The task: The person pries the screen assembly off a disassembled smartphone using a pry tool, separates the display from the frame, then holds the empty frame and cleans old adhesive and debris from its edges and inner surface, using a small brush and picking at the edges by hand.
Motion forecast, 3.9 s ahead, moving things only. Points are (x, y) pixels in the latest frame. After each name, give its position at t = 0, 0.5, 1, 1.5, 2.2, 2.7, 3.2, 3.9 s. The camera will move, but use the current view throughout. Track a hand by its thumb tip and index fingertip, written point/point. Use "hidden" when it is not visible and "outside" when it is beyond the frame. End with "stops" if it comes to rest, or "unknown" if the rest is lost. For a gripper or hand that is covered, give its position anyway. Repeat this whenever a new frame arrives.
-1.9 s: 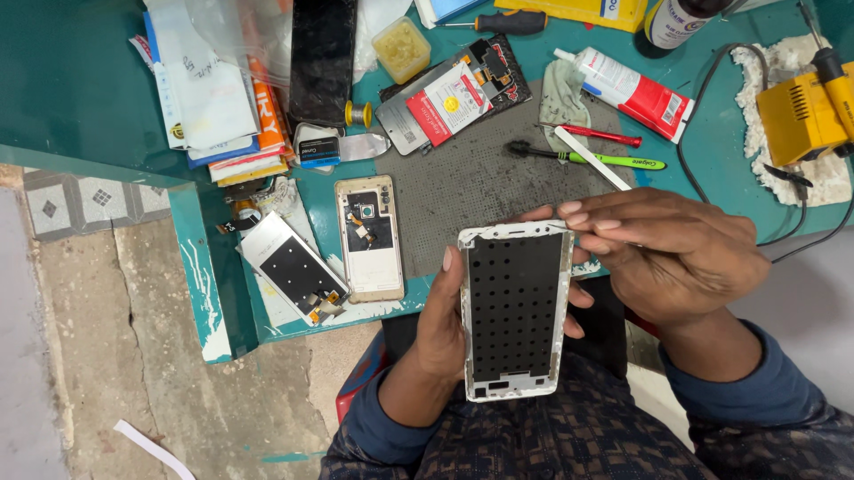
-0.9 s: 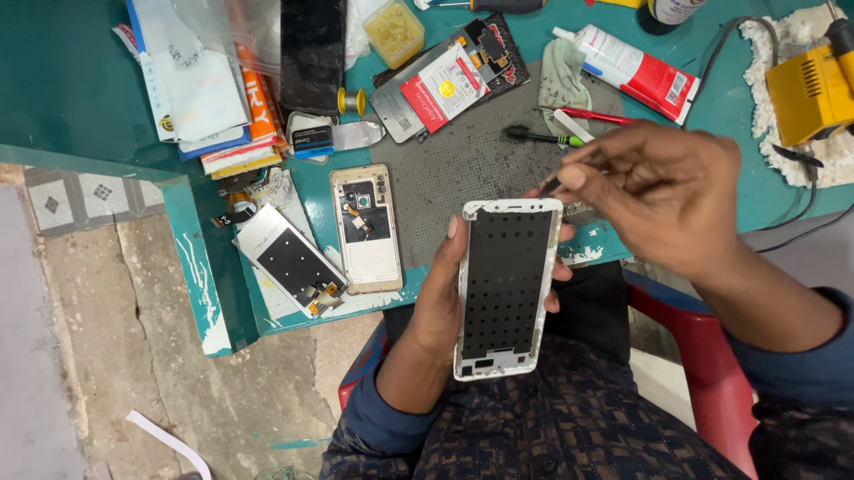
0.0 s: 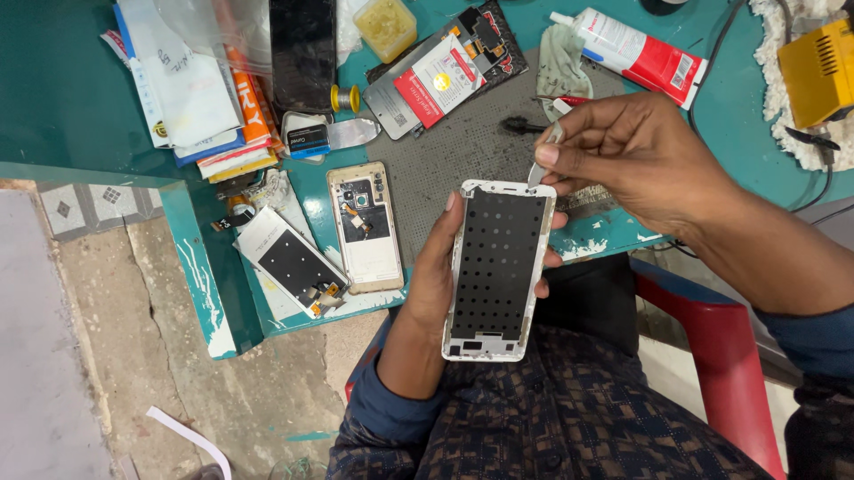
white phone frame with black dotted panel: (498, 271) (493, 260) (497, 270) (500, 273) (508, 276) (507, 274) (498, 253) (474, 247)
small metal scalpel blade: (544, 156) (555, 170) (563, 169) (562, 167) (562, 164) (558, 166) (545, 150) hidden
left hand: (450, 192)/(541, 194) (440, 189)/(529, 182) (440, 199)/(531, 187) (446, 202)/(534, 190) (468, 201)/(549, 203) (473, 199)/(552, 207) (468, 175)/(544, 178) (429, 182)/(502, 171)
right hand: (551, 158)/(544, 148) (562, 176)/(566, 159) (573, 171)/(580, 159) (566, 190)/(575, 175) (566, 170)/(556, 157) (561, 169)/(548, 155) (549, 152)/(537, 144) (526, 144)/(523, 139)

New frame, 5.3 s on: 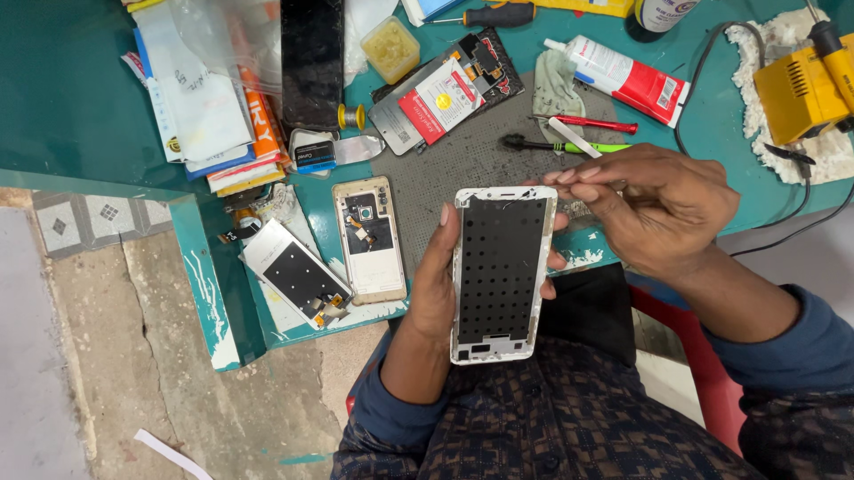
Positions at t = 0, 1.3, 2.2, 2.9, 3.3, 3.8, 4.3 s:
small metal scalpel blade: hidden (561, 183) hidden (557, 226) (611, 203) (603, 203) (601, 207)
left hand: (443, 203)/(535, 190) (475, 212)/(553, 216) (472, 206)/(550, 211) (465, 211)/(545, 209) (462, 216)/(548, 210) (455, 226)/(544, 212) (458, 228)/(543, 215)
right hand: (577, 185)/(587, 172) (571, 188)/(550, 174) (583, 213)/(574, 197) (583, 265)/(572, 248) (626, 202)/(629, 194) (617, 198)/(617, 193) (610, 205)/(611, 196)

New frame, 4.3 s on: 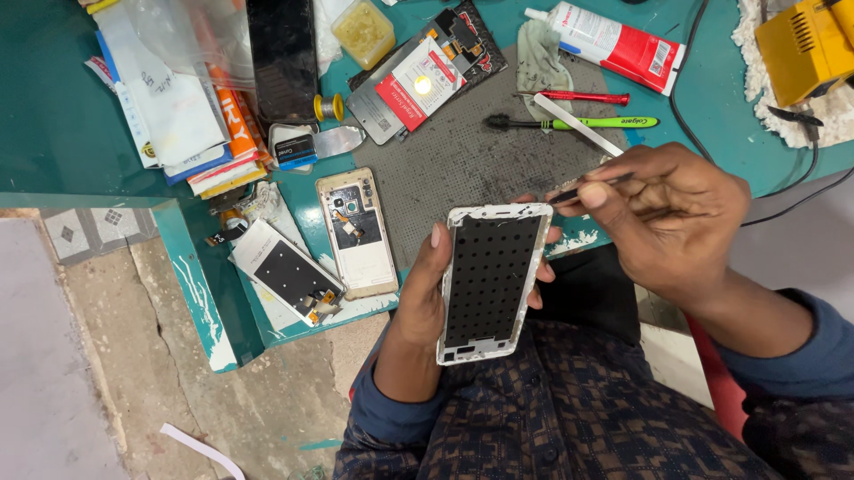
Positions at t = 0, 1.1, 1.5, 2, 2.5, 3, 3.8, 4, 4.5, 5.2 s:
small metal scalpel blade: (587, 189) (595, 186) (598, 184) (590, 187) (572, 180) (579, 183) (590, 188) (585, 186) (589, 192) (594, 200)
right hand: (597, 187)/(598, 177) (588, 233)/(602, 220) (614, 181)/(611, 175) (601, 183)/(603, 177) (578, 180)/(571, 170) (565, 231)/(575, 221) (600, 183)/(602, 174) (594, 182)/(592, 170) (564, 234)/(569, 224) (602, 205)/(612, 195)

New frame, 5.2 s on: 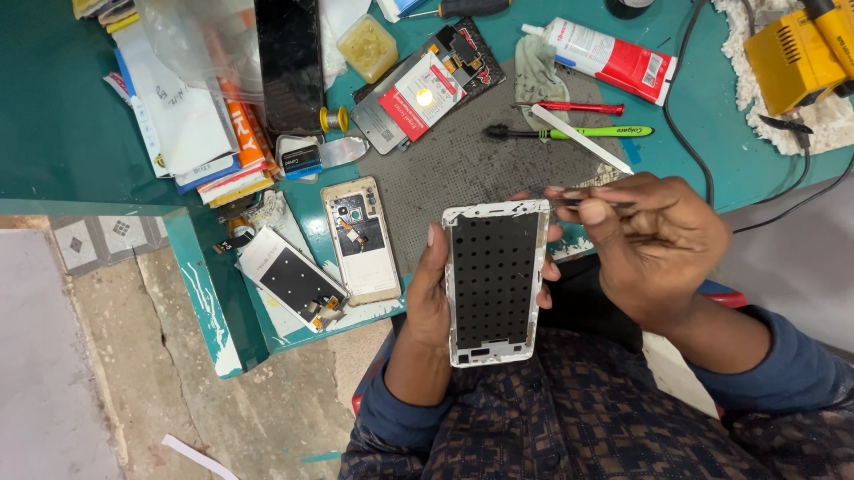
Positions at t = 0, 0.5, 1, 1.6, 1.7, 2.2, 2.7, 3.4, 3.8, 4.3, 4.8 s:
small metal scalpel blade: (587, 203) (572, 188) (563, 197) (584, 192) (577, 187) (554, 183) (529, 211) (559, 204) (576, 200) (552, 218) (528, 236)
left hand: (429, 221)/(524, 200) (426, 223)/(519, 193) (426, 218)/(521, 191) (429, 225)/(522, 192) (428, 227)/(520, 188) (426, 226)/(515, 191) (421, 219)/(509, 183) (433, 226)/(523, 188) (432, 228)/(522, 193) (435, 241)/(524, 201) (426, 229)/(516, 196)
right hand: (595, 208)/(605, 198) (582, 191)/(581, 189) (572, 205)/(579, 196) (593, 196)/(600, 196) (586, 189)/(593, 194) (562, 188)/(562, 178) (549, 227)/(549, 218) (587, 209)/(602, 201) (588, 200)/(603, 194) (577, 212)/(584, 201) (563, 274)/(545, 247)

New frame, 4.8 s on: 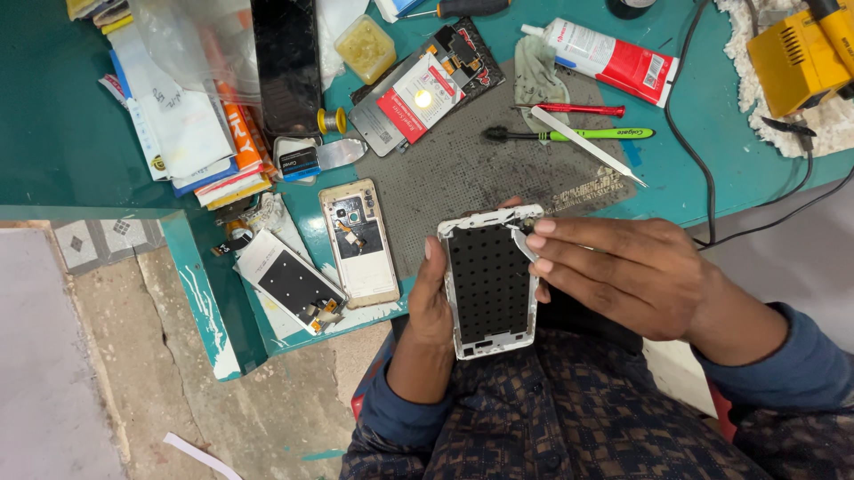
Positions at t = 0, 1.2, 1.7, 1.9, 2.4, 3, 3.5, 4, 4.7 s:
white phone frame with black dotted panel: (491, 283) (492, 271) (498, 263) (498, 267) (477, 250) (445, 247) (449, 250) (459, 243) (469, 242)
small metal scalpel blade: (526, 247) (555, 188) (552, 189) (543, 189) (525, 189) (507, 188) stops
green and black toothbrush: (568, 136) (568, 136) (568, 136) (568, 136) (568, 136) (568, 136) (553, 127) (527, 163) (546, 178)
silver tweezers: (586, 145) (586, 145) (586, 145) (586, 145) (586, 145) (586, 145) (619, 104) stops
red precision screwdriver: (578, 108) (578, 108) (578, 108) (578, 108) (578, 108) (578, 108) (551, 110) (578, 111) (578, 111)
left hand: (423, 238)/(515, 203) (432, 219)/(516, 187) (461, 239)/(514, 192) (456, 235)/(519, 198) (421, 203)/(486, 175) (382, 206)/(446, 170) (389, 208)/(455, 171) (397, 199)/(464, 165) (415, 192)/(484, 164)
right hand: (561, 285)/(543, 259) (563, 186)/(560, 177) (558, 187)/(563, 180) (549, 209)/(550, 195) (520, 254)/(509, 237) (561, 166)/(575, 145) (566, 139)/(560, 118) (534, 164)/(524, 153) (549, 177)/(540, 171)

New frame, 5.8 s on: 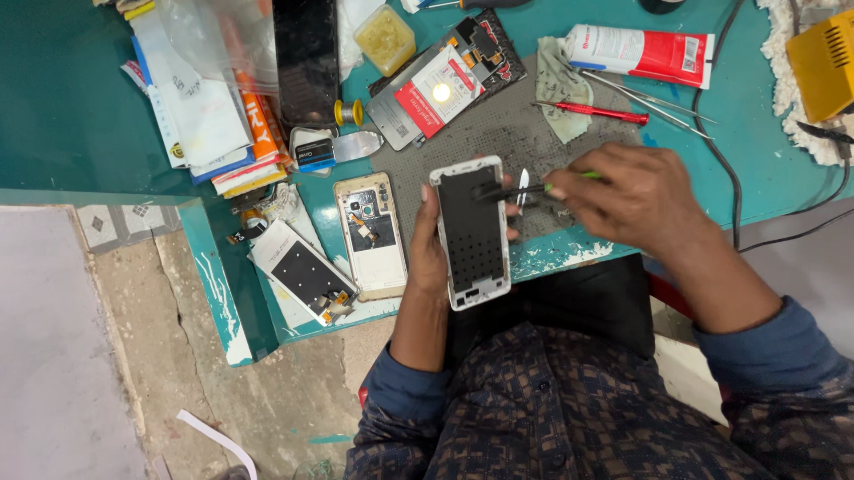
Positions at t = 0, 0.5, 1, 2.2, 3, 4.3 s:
white phone frame with black dotted panel: (471, 232) (461, 230) (489, 225) (479, 221) (456, 234) (452, 265)
green and black toothbrush: (552, 187) (596, 150) (592, 153) (601, 155) (589, 143) (579, 153)
left hand: (417, 185)/(481, 157) (408, 184)/(472, 153) (437, 173)/(507, 156) (422, 168)/(502, 153) (394, 182)/(466, 146) (374, 230)/(474, 182)
right hand: (568, 183)/(556, 179) (602, 152)/(599, 154) (594, 159)/(592, 150) (610, 150)/(589, 158) (578, 153)/(583, 139) (534, 207)/(539, 191)

